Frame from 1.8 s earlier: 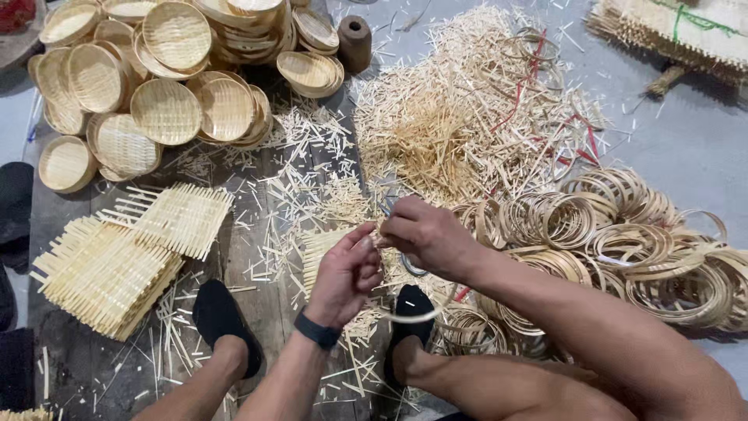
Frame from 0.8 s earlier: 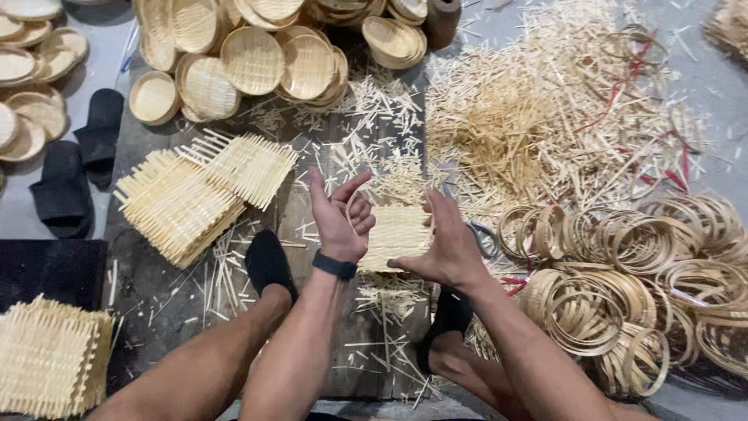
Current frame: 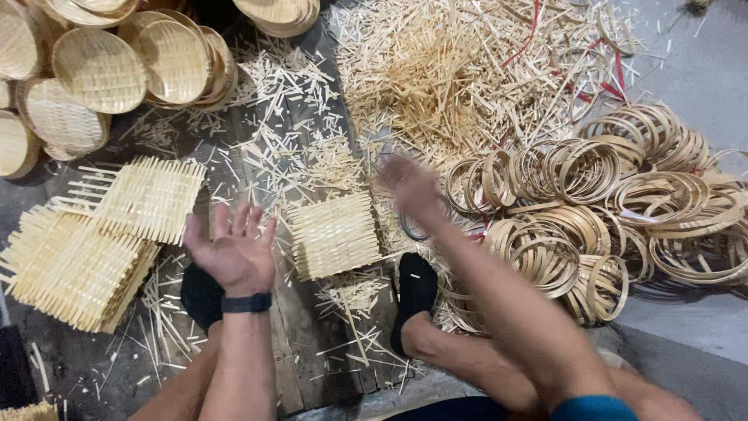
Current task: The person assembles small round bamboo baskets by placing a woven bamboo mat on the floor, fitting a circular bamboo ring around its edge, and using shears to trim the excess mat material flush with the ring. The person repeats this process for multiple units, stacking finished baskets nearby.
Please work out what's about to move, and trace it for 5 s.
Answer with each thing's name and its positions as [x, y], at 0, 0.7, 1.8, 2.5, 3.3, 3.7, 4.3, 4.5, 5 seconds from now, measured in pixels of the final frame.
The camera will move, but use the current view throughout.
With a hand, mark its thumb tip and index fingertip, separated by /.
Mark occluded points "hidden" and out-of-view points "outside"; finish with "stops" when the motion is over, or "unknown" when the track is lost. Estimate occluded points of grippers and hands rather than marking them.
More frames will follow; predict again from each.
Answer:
bamboo strip ring: hidden [455, 156] [345, 269] [335, 261] [328, 233] [332, 235] [330, 240] [327, 237] [333, 235]
left hand: [188, 224]/[228, 202] [339, 205]/[334, 186] [283, 205]/[313, 227] [295, 210]/[287, 229] [299, 241]/[292, 236] [303, 244]/[295, 240] [302, 242]/[295, 240] [314, 207]/[311, 200] [324, 207]/[323, 204]
right hand: [382, 183]/[396, 171] [452, 144]/[449, 144] [326, 229]/[332, 218] [350, 200]/[374, 227] [354, 226]/[359, 217] [356, 225]/[361, 218] [356, 227]/[362, 231] [334, 258]/[336, 275] [335, 262]/[338, 272]

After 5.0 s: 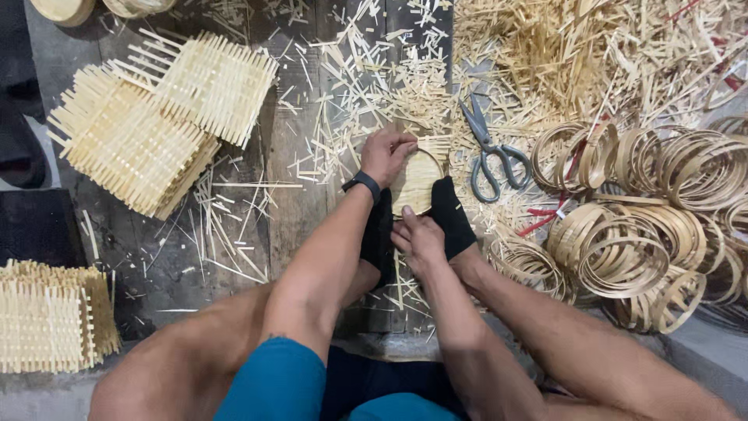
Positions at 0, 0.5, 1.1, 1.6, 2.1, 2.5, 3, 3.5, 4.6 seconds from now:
metal shears: [487, 150] [487, 150] [487, 150] [487, 150] [487, 150] [490, 167] [508, 187] [504, 201] [473, 183]
bamboo strip ring: [413, 182] [409, 181] [407, 184] [409, 189] [470, 231] [410, 173] [409, 157] [418, 176] [420, 186]
round wooden mold with block handle: hidden hidden hidden hidden hidden [410, 169] [410, 158] [421, 177] [421, 188]
left hand: [412, 149]/[410, 145] [407, 144]/[408, 139] [408, 143]/[405, 148] [403, 151]/[402, 154] [457, 227]/[471, 213] [430, 203]/[435, 202] [408, 179]/[405, 136] [434, 185]/[396, 150] [429, 208]/[424, 160]
right hand: [406, 211]/[406, 222] [402, 214]/[402, 224] [433, 172]/[438, 175] [437, 158]/[442, 172] [583, 198]/[585, 197] [494, 206]/[513, 182] [490, 214]/[500, 209] [470, 215]/[470, 226] [487, 202]/[508, 189]

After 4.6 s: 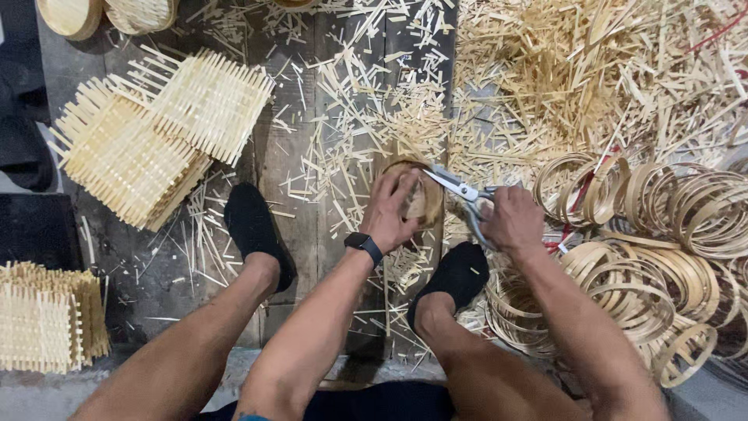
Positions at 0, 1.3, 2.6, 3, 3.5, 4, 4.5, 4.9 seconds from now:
metal shears: [467, 193] [470, 195] [470, 214] [482, 207] [474, 204] [465, 197] stops
left hand: [416, 218]/[413, 169] [421, 220]/[420, 184] [424, 221]/[397, 183] [422, 222]/[401, 183] [426, 218]/[415, 177] [418, 217]/[407, 179] [408, 225]/[417, 186] [416, 227]/[428, 199]
right hand: [481, 213]/[506, 201] [480, 206]/[496, 196] [472, 233]/[497, 220] [485, 226]/[506, 217] [474, 221]/[503, 206] [471, 218]/[499, 205] stops

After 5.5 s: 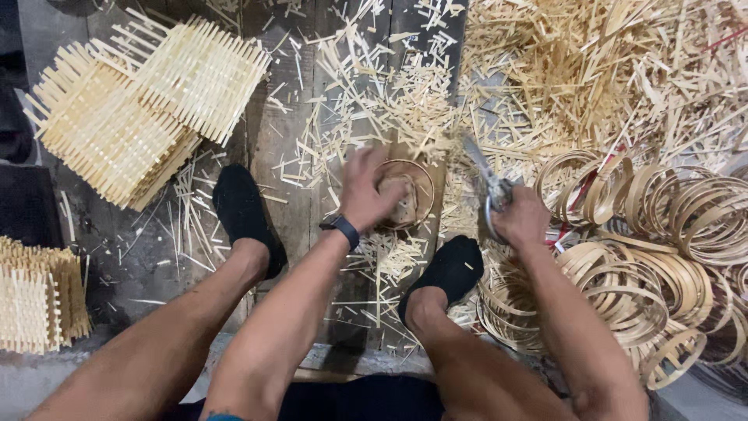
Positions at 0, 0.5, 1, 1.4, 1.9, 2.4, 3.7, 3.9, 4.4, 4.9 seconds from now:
woven bamboo mat with long loose ends: [201, 80] [201, 80] [201, 80] [201, 80] [201, 80] [201, 80] [400, 191] [398, 194] [419, 198] [419, 198]
bamboo strip ring: [401, 194] [413, 203] [408, 199] [407, 201] [386, 187] hidden hidden hidden hidden hidden
round wooden mold with block handle: [402, 199] [411, 214] [409, 199] [413, 205] [430, 216] [425, 213] hidden hidden hidden hidden
bamboo strip ring: hidden hidden hidden hidden hidden hidden hidden hidden [602, 178] [610, 198]
left hand: [394, 187]/[392, 165] [407, 181]/[405, 174] [384, 212]/[389, 210] [386, 209]/[385, 198] [377, 158]/[378, 168] [385, 146]/[377, 181] [372, 230]/[368, 192] [361, 193]/[352, 181] [339, 180]/[324, 163] [431, 182]/[434, 163]
right hand: [484, 205]/[507, 201] [440, 200]/[440, 194] [439, 213]/[439, 217] [440, 211]/[435, 212] [445, 219]/[432, 217] [451, 225]/[435, 219] [433, 199]/[440, 196] [427, 202]/[436, 201] [587, 179]/[600, 181] [590, 198]/[587, 199]

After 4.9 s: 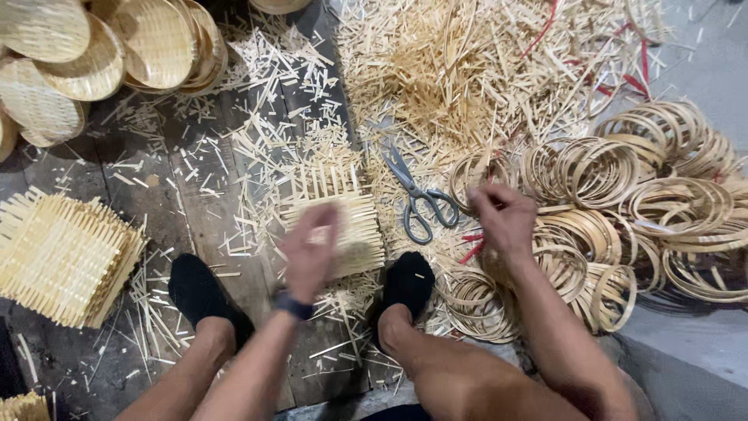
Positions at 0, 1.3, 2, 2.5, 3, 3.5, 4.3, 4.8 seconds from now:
bamboo strip ring: [489, 187] [345, 235] [335, 241] [342, 230] [344, 228] [342, 228] [350, 222] [349, 230]
left hand: [339, 220]/[337, 204] [275, 209]/[291, 211] [292, 202]/[300, 220] [309, 229]/[304, 221] [314, 233]/[307, 229] [311, 223]/[306, 226] [343, 190]/[344, 193] [344, 195]/[340, 202]
right hand: [474, 192]/[473, 194] [408, 193]/[383, 205] [367, 224]/[367, 225] [369, 216]/[374, 211] [370, 216]/[375, 210] [372, 219]/[376, 214] [349, 254]/[350, 269] [366, 205]/[375, 218]

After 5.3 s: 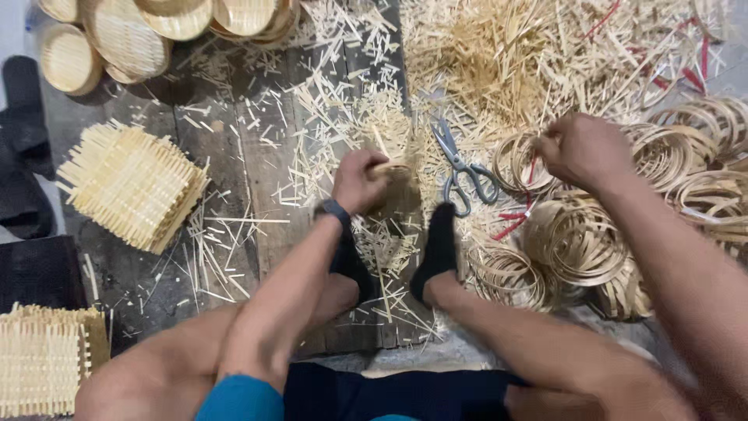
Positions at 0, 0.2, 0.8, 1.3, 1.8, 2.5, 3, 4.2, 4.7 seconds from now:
metal shears: [458, 167] [458, 167] [469, 183] [446, 208] [451, 191] [439, 186] [448, 188] [438, 186] [451, 179]
bamboo strip ring: [392, 187] [388, 188] [392, 171] [393, 182] [393, 185] [391, 190] stops
left hand: [384, 178]/[382, 167] [389, 223]/[415, 203] [402, 196]/[399, 167] [408, 199]/[385, 168] [401, 206]/[392, 170] [415, 206]/[413, 176] [399, 218]/[410, 192] [404, 212]/[405, 190] [395, 213]/[403, 203]
right hand: [533, 146]/[549, 149] [510, 190]/[517, 190] [471, 217]/[477, 207] [448, 218]/[464, 214] [458, 206]/[476, 198] [454, 201]/[470, 189] [461, 199]/[476, 190] [452, 197]/[468, 189] [456, 193]/[473, 188]

